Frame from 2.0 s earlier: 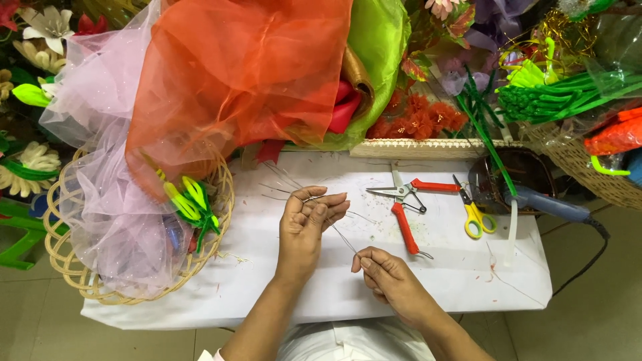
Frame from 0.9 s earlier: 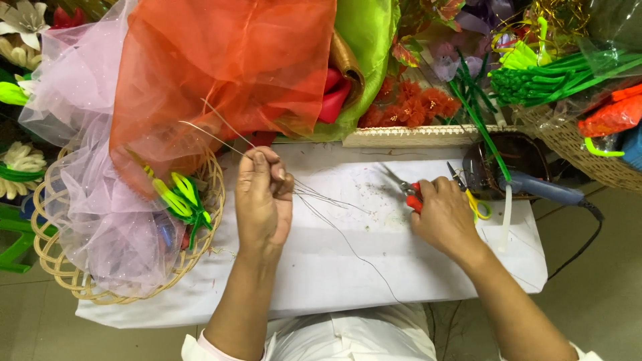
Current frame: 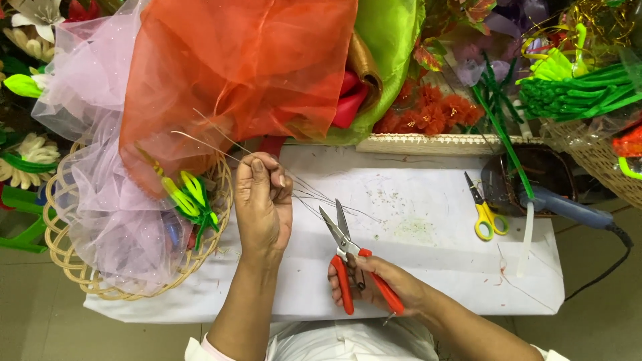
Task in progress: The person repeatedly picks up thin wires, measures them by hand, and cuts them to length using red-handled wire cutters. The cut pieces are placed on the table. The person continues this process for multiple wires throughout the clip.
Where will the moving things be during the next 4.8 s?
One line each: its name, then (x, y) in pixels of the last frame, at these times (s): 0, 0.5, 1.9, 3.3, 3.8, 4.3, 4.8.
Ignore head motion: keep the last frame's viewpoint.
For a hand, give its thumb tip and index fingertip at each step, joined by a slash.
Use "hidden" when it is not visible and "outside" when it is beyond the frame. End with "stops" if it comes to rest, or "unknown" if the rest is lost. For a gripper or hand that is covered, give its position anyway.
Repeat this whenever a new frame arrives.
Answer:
red-handled wire cutters: (350, 255) (350, 241) (349, 247) (356, 284) (359, 289) (419, 253) (417, 192)
bunch of short thin wires: (257, 167) (263, 173) (258, 190) (311, 252) (327, 226) (316, 231) (327, 235)
long thin wire: (317, 215) (325, 201) (332, 210) (360, 252) stops
left hand: (258, 160)/(271, 170) (266, 170)/(278, 177) (258, 186)/(274, 191) (327, 245)/(328, 228) (337, 235)/(329, 234) (330, 241)/(322, 243) (340, 249)/(332, 254)
right hand: (354, 257)/(330, 275) (352, 255)/(337, 262) (348, 267)/(335, 267) (369, 313)/(337, 307) (375, 316)/(340, 316) (440, 278)/(379, 211) (393, 210)/(431, 173)

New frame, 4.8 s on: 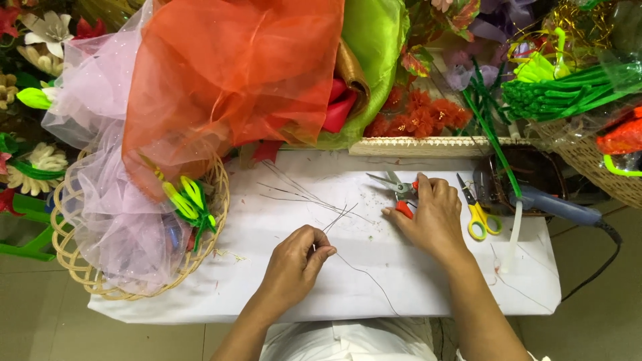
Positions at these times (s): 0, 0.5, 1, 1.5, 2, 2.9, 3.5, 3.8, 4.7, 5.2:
bunch of short thin wires: (318, 235) (319, 231) (299, 215) (292, 209) (305, 207) (318, 203) (318, 205) (319, 204) (304, 196) (281, 185)
long thin wire: (367, 275) (367, 275) (400, 278) (357, 236) (322, 208) (324, 207) (349, 220) (350, 220) (338, 222) (344, 268)
left hand: (331, 248)/(323, 253) (334, 239)/(327, 246) (300, 212)/(317, 210) (290, 198)/(307, 194) (302, 203)/(322, 195) (320, 201)/(335, 189) (321, 204)/(333, 208) (326, 206)/(331, 208) (312, 193)/(319, 201) (278, 178)/(291, 184)
right hand: (385, 210)/(421, 174) (371, 272)/(368, 258) (411, 286)/(397, 299) (373, 231)/(368, 229) (326, 216)/(316, 229) (319, 194)/(319, 195) (311, 193)/(311, 189) (315, 191)/(315, 186) (299, 175)/(292, 169) (392, 240)/(425, 188)

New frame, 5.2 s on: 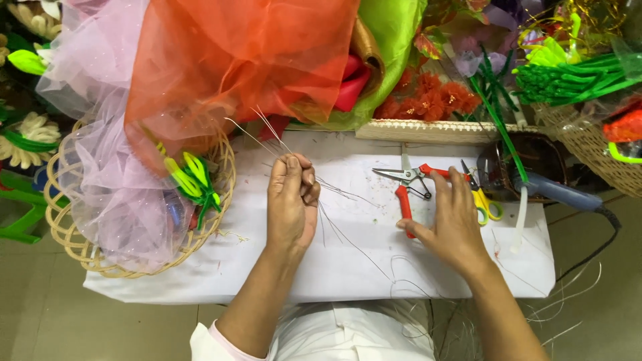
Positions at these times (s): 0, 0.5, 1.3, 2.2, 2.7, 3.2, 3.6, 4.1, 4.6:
red-handled wire cutters: (411, 178) (409, 186) (365, 262) (357, 241) (357, 246) (360, 245) (359, 249) (362, 244) (384, 240)
bunch of short thin wires: (293, 164) (279, 157) (280, 155) (279, 169) (286, 176) (279, 171) (284, 171) (287, 191) (277, 240)
long thin wire: (357, 249) (352, 245) (322, 212) (330, 213) (333, 211) (330, 207) (415, 245) stops
left hand: (291, 157)/(303, 164) (272, 148)/(285, 158) (275, 151)/(288, 161) (276, 168)/(288, 177) (285, 176)/(298, 187) (272, 166)/(286, 168) (280, 163)/(288, 154) (284, 183)/(293, 180) (274, 220)/(288, 218)
right hand: (399, 224)/(434, 174) (417, 221)/(430, 178) (377, 275)/(353, 292) (368, 260)/(345, 269) (355, 265)/(336, 272) (364, 256)/(348, 271) (363, 267)/(349, 277) (363, 264)/(351, 272) (395, 257)/(366, 266)

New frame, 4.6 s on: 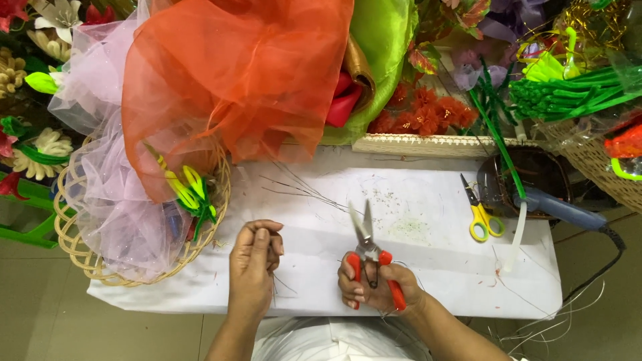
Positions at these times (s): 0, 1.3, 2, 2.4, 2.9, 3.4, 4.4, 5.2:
red-handled wire cutters: (369, 254) (432, 221) (413, 202) (411, 210) stops
bunch of short thin wires: (267, 251) (327, 263) (322, 260) (322, 257) (323, 259) (326, 267) (305, 263) (291, 249)
long thin wire: (405, 265) (405, 265) (405, 265) (405, 265) (368, 306) (364, 281) (332, 282) (318, 285)
left hand: (264, 231)/(278, 229) (338, 269)/(329, 274) (332, 262)/(323, 268) (330, 260)/(323, 266) (330, 263)/(323, 268) (333, 266)/(332, 268) (327, 269)/(332, 262) (303, 248)/(306, 249)
right hand: (382, 271)/(355, 279) (444, 224)/(396, 220) (395, 218)/(430, 180) (374, 298)/(358, 273) (371, 292)/(373, 295) (373, 259)/(371, 262) (343, 265)/(329, 268) (329, 271)/(329, 291)

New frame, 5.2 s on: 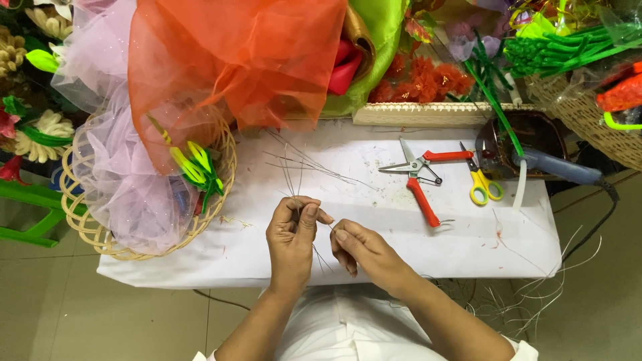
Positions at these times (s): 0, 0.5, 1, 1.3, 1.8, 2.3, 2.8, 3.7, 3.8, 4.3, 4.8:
bunch of short thin wires: (302, 209) (290, 204) (287, 198) (282, 194) (265, 185) (270, 194) (274, 191) (288, 187) (290, 189) (318, 209) (327, 209)
long thin wire: (333, 229) (316, 225) (308, 222) (302, 214) (300, 243) (300, 245) (309, 242) (310, 228) (311, 229) (337, 248) (340, 239)
left hand: (314, 206)/(316, 208) (300, 200)/(306, 198) (299, 196)/(311, 188) (290, 189)/(302, 185) (265, 178)/(275, 186) (274, 188)/(287, 191) (277, 184)/(291, 191) (292, 181)/(306, 175) (294, 183)/(309, 175) (322, 201)/(341, 189) (328, 202)/(352, 200)
right hand: (338, 232)/(339, 252) (327, 223)/(348, 247) (318, 218)/(340, 240) (314, 210)/(323, 240) (328, 236)/(315, 245) (315, 226)/(311, 236) (322, 225)/(314, 234) (326, 232)/(318, 241) (327, 234)/(319, 243) (350, 234)/(340, 242) (350, 231)/(337, 227)

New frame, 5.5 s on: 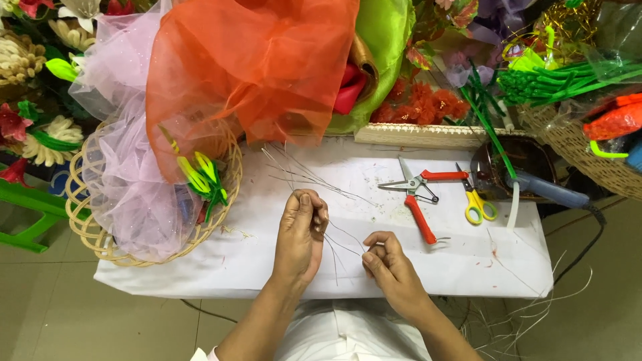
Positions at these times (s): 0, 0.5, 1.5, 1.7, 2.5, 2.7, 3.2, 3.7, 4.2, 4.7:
red-handled wire cutters: (415, 185) (415, 185) (415, 185) (415, 185) (415, 185) (415, 185) (416, 193) (372, 295) (342, 251) (337, 227)
bunch of short thin wires: (306, 203) (314, 214) (313, 212) (308, 209) (285, 185) (272, 170) (233, 155) (239, 154) (227, 163) (224, 173)
long thin wire: (361, 251) (344, 255) (346, 246) (346, 245) (376, 268) (372, 261) (358, 252) (351, 245) (331, 230) (339, 214)
left hand: (306, 196)/(316, 206) (314, 206)/(324, 219) (308, 201)/(325, 195) (300, 196)/(314, 211) (268, 166)/(285, 184) (251, 152)/(269, 169) (211, 139)/(232, 154) (224, 135)/(239, 154) (214, 145)/(232, 164) (213, 160)/(228, 177)
right hand: (366, 254)/(364, 247) (340, 265)/(344, 247) (348, 249)/(356, 273) (349, 248)/(355, 272) (404, 204)/(421, 173) (405, 224)/(422, 164) (411, 216)/(423, 178) (373, 320)/(347, 306) (344, 267)/(319, 267) (333, 239)/(313, 239)

